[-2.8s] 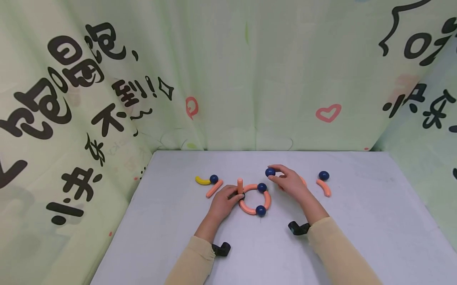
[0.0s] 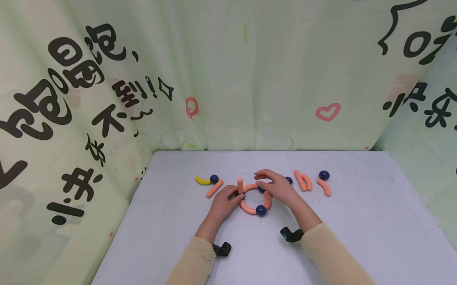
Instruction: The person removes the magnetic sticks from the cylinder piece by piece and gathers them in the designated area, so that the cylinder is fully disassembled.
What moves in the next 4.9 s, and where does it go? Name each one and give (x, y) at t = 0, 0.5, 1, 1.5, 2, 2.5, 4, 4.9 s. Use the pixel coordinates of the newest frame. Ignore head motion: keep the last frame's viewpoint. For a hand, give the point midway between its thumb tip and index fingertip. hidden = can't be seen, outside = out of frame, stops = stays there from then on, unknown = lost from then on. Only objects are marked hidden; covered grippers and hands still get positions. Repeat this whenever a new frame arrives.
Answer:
straight pink magnetic stick: (240, 186) (240, 186) (240, 186) (239, 184) (238, 181) (238, 177) (231, 176) (230, 176)
right hand: (261, 177) (249, 184) (248, 181) (244, 181) (243, 175) (242, 168) (235, 170) (234, 171)

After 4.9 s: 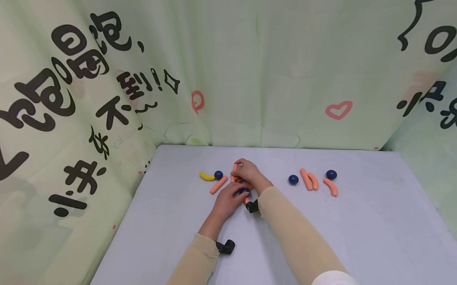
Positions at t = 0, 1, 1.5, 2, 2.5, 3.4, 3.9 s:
right hand: (239, 168) (259, 178) (270, 200) (269, 206) (269, 207) (271, 206) (267, 204)

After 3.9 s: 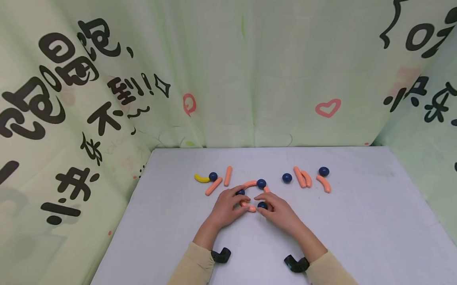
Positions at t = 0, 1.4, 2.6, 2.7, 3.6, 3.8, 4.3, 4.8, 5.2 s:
curved pink magnetic stick: (248, 207) (249, 207) (249, 207) (249, 205) (239, 166) (238, 166) (234, 170) (230, 170) (230, 171)
left hand: (255, 203) (255, 206) (251, 191) stops
right hand: (261, 202) (257, 205) (256, 206) (257, 204) (247, 165) (246, 165) (241, 169) (238, 171) (244, 165)

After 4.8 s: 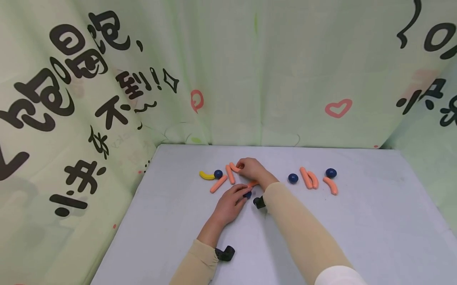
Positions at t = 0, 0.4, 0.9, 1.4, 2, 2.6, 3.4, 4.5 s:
dark blue ball: (273, 204) (273, 204) (273, 204) (274, 205) (273, 206) (273, 204) (279, 199) (323, 191)
right hand: (244, 169) (250, 163) (266, 179) (277, 202) (274, 204) (274, 203) (281, 197) (325, 188)

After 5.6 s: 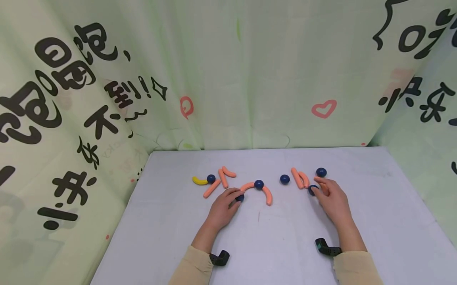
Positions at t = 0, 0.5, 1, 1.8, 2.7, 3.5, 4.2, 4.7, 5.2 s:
curved pink magnetic stick: (269, 196) (269, 196) (269, 196) (268, 196) (269, 196) (273, 198) (291, 198) (293, 198) (294, 195)
right hand: (317, 181) (299, 184) (284, 183) (269, 185) (270, 187) (272, 186) (291, 186) (294, 187) (288, 183)

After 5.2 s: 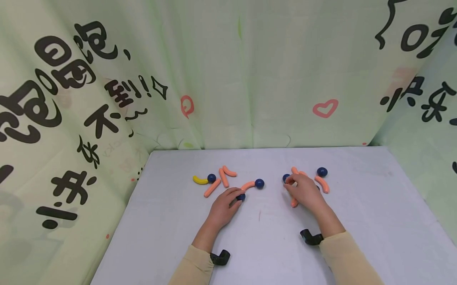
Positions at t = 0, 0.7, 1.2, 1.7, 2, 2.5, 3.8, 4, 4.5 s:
dark blue ball: (259, 184) (261, 184) (261, 185) (262, 185) (264, 184) (263, 180) (238, 166) stops
right hand: (289, 183) (262, 181) (262, 184) (263, 183) (264, 182) (263, 177) (241, 164) stops

